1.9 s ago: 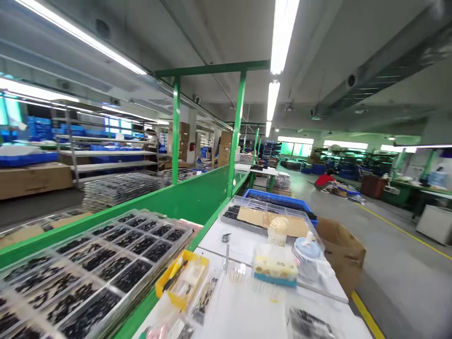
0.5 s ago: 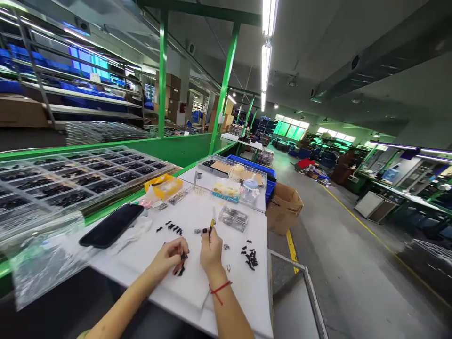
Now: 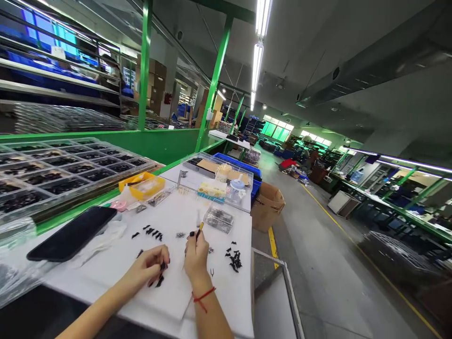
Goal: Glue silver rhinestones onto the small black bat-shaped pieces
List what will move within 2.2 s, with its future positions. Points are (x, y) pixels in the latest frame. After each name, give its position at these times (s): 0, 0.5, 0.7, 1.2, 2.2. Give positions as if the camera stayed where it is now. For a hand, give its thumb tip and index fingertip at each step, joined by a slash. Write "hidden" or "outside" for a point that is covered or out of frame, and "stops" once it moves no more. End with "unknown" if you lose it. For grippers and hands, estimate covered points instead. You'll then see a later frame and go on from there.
metal tweezers with yellow end: (198, 231) (208, 237) (202, 240) (193, 244) (191, 272)
clear glue syringe: (198, 217) (198, 217) (198, 217) (198, 217) (200, 231)
small black bat-shaped piece: (163, 266) (168, 274) (171, 274) (176, 217) (188, 241)
left hand: (170, 257)/(165, 264) (175, 273)/(169, 275) (178, 273)/(171, 276) (179, 220)/(182, 217) (183, 247)/(193, 241)
right hand: (183, 235)/(184, 234) (195, 237)/(187, 245) (191, 238)/(184, 255) (174, 247)/(168, 255) (195, 236)/(197, 232)

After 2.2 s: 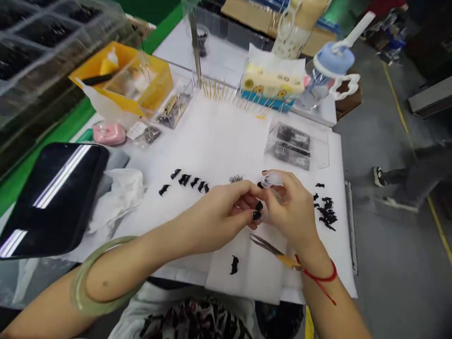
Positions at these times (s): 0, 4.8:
left hand: (253, 216)/(269, 207) (260, 211)/(279, 197)

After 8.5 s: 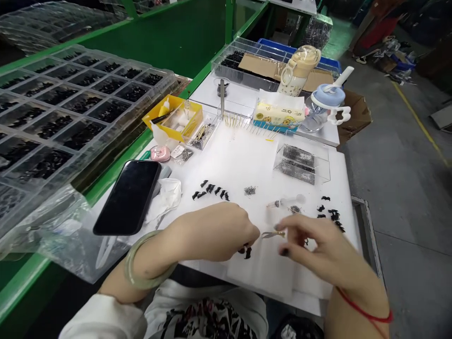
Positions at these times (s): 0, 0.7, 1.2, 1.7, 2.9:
metal tweezers with yellow end: (274, 234) (338, 188) (298, 165) (284, 175) (320, 212)
small black bat-shaped piece: hidden hidden (284, 260) (291, 265) (278, 242)
left hand: (234, 235)/(241, 248) (230, 235)/(238, 247) (277, 261)/(293, 268) (283, 263)/(298, 273) (273, 246)/(285, 247)
right hand: (277, 243)/(276, 235) (333, 190)/(325, 186) (263, 181)/(268, 181) (257, 191)/(264, 189) (296, 228)/(301, 227)

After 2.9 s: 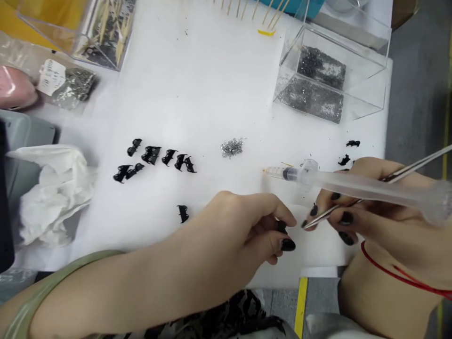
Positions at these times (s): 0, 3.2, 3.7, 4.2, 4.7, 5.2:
metal tweezers with yellow end: (381, 183) hidden hidden (412, 162) (407, 159) (405, 161)
small black bat-shaped piece: (280, 226) (274, 226) (280, 223) (281, 233) (280, 235) (284, 244)
left hand: (272, 234)/(292, 234) (276, 232)/(286, 235) (270, 227)/(300, 222) (286, 240)/(293, 232) (277, 240)/(291, 227) (278, 252)/(289, 248)

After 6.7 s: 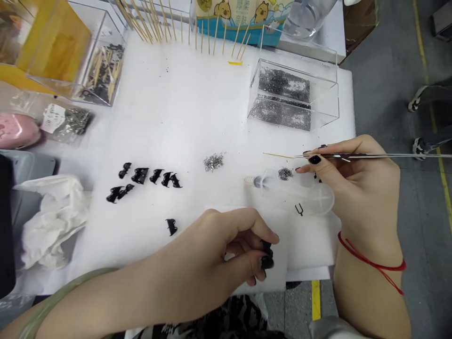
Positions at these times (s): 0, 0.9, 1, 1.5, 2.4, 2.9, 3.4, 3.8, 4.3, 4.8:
metal tweezers with yellow end: (381, 156) (366, 154) (339, 162) (347, 168) (351, 168) (351, 168) (348, 168) (364, 172) (348, 198) (331, 225)
small black bat-shaped piece: (267, 248) (266, 249) (265, 252) (265, 260) (266, 261) (266, 262) (266, 261) (263, 242) (255, 225) (255, 221)
left hand: (260, 251)/(272, 253) (263, 258)/(268, 254) (260, 261)/(270, 259) (259, 262)/(271, 262) (259, 263)/(271, 265) (257, 268)/(271, 268) (259, 266)/(270, 269) (256, 243)/(267, 250) (266, 224)/(257, 224) (269, 231)/(256, 221)
right hand: (308, 155)/(319, 157) (292, 182)/(300, 179) (284, 195)/(292, 195) (278, 202)/(286, 206) (283, 202)/(285, 206) (281, 203)/(284, 206) (282, 204)/(284, 206) (291, 203)/(298, 207) unknown

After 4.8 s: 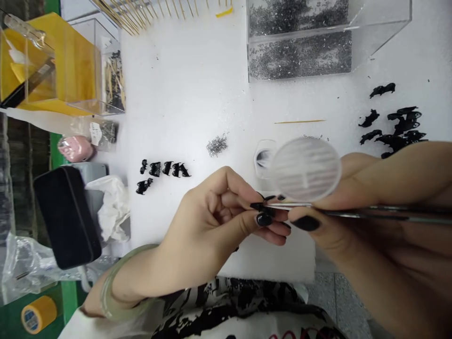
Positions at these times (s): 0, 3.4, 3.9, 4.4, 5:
metal tweezers with yellow end: (374, 213) hidden hidden (392, 177) (381, 177)
left hand: (281, 219)/(258, 208) (276, 209)/(257, 211) (277, 209)/(258, 211) (274, 210)/(259, 216) (273, 213)/(260, 219)

